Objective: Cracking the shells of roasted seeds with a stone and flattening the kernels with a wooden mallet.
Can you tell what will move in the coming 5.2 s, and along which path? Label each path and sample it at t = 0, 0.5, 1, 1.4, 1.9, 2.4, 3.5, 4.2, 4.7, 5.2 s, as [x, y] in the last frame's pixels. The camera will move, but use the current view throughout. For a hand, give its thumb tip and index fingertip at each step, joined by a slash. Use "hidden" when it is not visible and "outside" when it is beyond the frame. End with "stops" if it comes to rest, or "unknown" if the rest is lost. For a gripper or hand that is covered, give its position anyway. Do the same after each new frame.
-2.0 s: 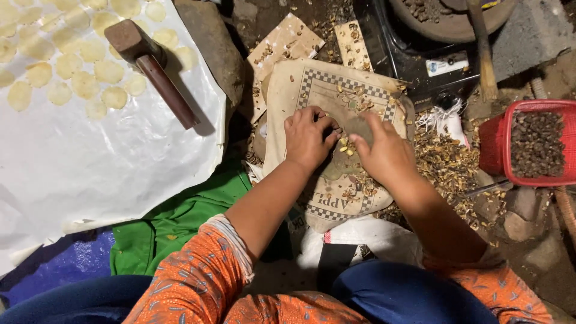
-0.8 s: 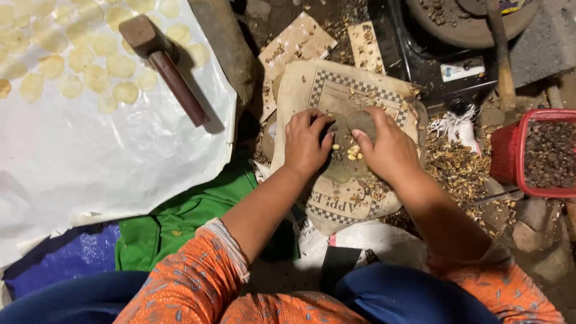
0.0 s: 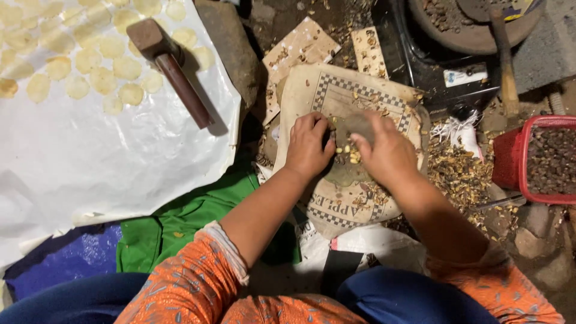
round grey stone: [357, 127] [363, 135] [358, 126] [344, 129] [373, 142] [357, 127] [371, 128] [374, 133] [357, 126] [359, 133]
left hand: [330, 142]/[330, 126] [341, 139]/[336, 130] [330, 138]/[332, 123] [333, 142]/[334, 125] [348, 138]/[340, 129] [329, 146]/[325, 130] [334, 144]/[336, 123] [343, 139]/[340, 127] [301, 118]/[303, 104] [315, 141]/[323, 129]
right hand: [354, 137]/[363, 113] [356, 143]/[367, 123] [352, 131]/[368, 111] [346, 141]/[351, 117] [368, 149]/[384, 129] [352, 136]/[366, 113] [366, 134]/[381, 116] [366, 142]/[383, 119] [352, 135]/[364, 113] [353, 141]/[368, 121]

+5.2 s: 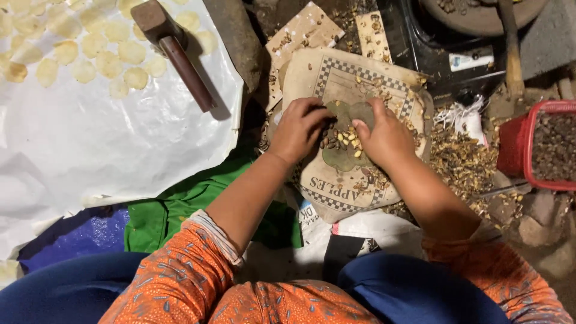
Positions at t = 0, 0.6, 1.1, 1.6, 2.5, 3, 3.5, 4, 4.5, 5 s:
round grey stone: [362, 115] [375, 116] [367, 116] [391, 106] [399, 108] stops
left hand: [317, 122]/[325, 110] [343, 125]/[339, 101] [346, 149]/[322, 102] [331, 149]/[319, 113] [339, 120]/[336, 112] [341, 127]/[335, 129] [348, 153]/[350, 157] [351, 159]/[358, 160] [349, 172]/[344, 186] [356, 194]/[347, 203]
right hand: [355, 122]/[370, 103] [369, 122]/[385, 98] [362, 119]/[378, 100] [386, 126]/[391, 96] [379, 129]/[380, 120] [361, 159]/[363, 155] [360, 155]/[359, 155] [362, 157]/[362, 162] [374, 160]/[378, 156] [375, 149]/[380, 140]

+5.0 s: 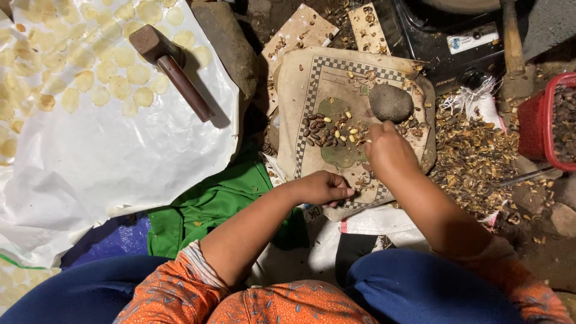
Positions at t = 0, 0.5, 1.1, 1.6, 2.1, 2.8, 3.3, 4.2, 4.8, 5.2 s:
handful of pale shelled kernels: [345, 134] [345, 134] [345, 134] [367, 125] [325, 146] [315, 143] [309, 135] [291, 126] [309, 141] hidden
left hand: [353, 192]/[346, 202] [327, 171]/[330, 175] [321, 131]/[321, 127] [328, 125]/[333, 118] [324, 131]/[333, 139] [312, 127]/[322, 128] [302, 119]/[311, 119] [288, 103]/[293, 110] [308, 114]/[316, 120] [73, 73]/[84, 77]
right hand: [370, 145]/[375, 136] [357, 137]/[360, 131] [347, 140]/[347, 134] [357, 131]/[356, 124] [365, 126]/[371, 131] [361, 143]/[360, 141] [363, 143]/[358, 139] [338, 138]/[339, 124] [321, 134]/[310, 113] [189, 98]/[191, 79]

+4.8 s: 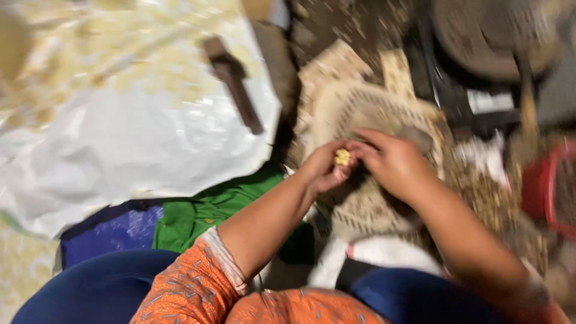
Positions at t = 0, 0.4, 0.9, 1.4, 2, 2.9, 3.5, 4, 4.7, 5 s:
wooden mallet: [231, 79] [231, 79] [202, 46] [144, 74] [145, 84] [129, 87] [94, 62] [111, 80] [109, 76] [82, 68]
left hand: [343, 134]/[351, 140] [154, 60]/[161, 65] [127, 106]/[122, 103] [152, 108]/[147, 108] [127, 114]/[122, 106] [123, 116]/[113, 105] [127, 112]/[125, 105] [111, 116]/[104, 113] [106, 103]/[102, 104] [108, 108]/[104, 106]
right hand: [365, 151]/[357, 131] [254, 99]/[256, 84] [203, 64]/[218, 55] [147, 83]/[161, 82] [144, 97]/[166, 90] [138, 99]/[144, 86] [98, 80]/[111, 72] [114, 97]/[137, 91] [113, 82]/[128, 80] [93, 87]/[101, 77]

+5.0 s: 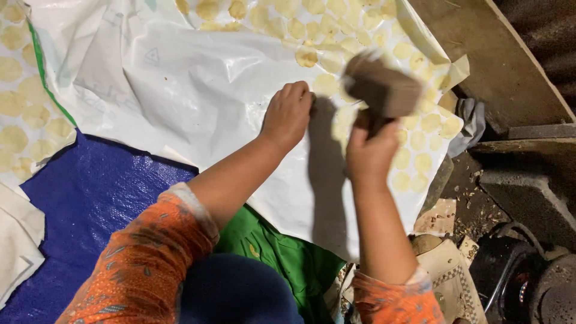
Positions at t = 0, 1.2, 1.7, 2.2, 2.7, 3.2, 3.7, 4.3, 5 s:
wooden mallet: [379, 103] [334, 116] [347, 113] [332, 140] [412, 138] [353, 121] [361, 117] [323, 120] [319, 109]
left hand: [311, 110]/[311, 107] [286, 111]/[288, 97] [307, 125]/[303, 121] [279, 122]/[284, 114] [308, 129]/[317, 112] [274, 132]/[285, 124] [297, 111]/[304, 86] [272, 135]/[280, 125] [266, 115]/[275, 85]
right hand: [356, 116]/[370, 115] [328, 121]/[350, 119] [336, 114]/[347, 123] [322, 146]/[342, 146] [379, 142]/[384, 143] [336, 131]/[345, 143] [350, 122]/[357, 130] [313, 123]/[326, 129] [307, 115]/[325, 117]

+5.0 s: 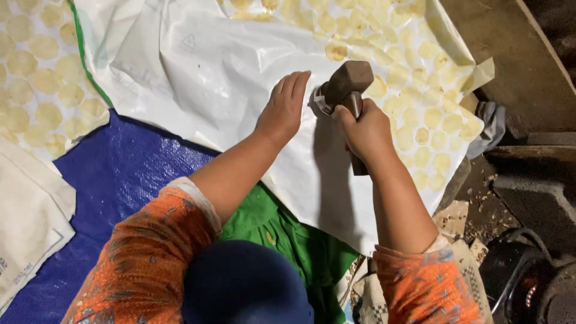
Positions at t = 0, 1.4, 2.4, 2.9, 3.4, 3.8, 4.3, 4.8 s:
wooden mallet: [349, 103] [394, 186] [415, 177] stops
white plastic sheet with flattened chips: [281, 90] [304, 99] [322, 98] [374, 152] stops
left hand: [294, 107]/[306, 78] [367, 108]/[356, 62] [326, 147]/[339, 110] [454, 315]/[474, 314] outside outside outside outside
right hand: [337, 109]/[354, 112] [381, 193]/[394, 196] [489, 264]/[497, 264] outside outside outside outside outside

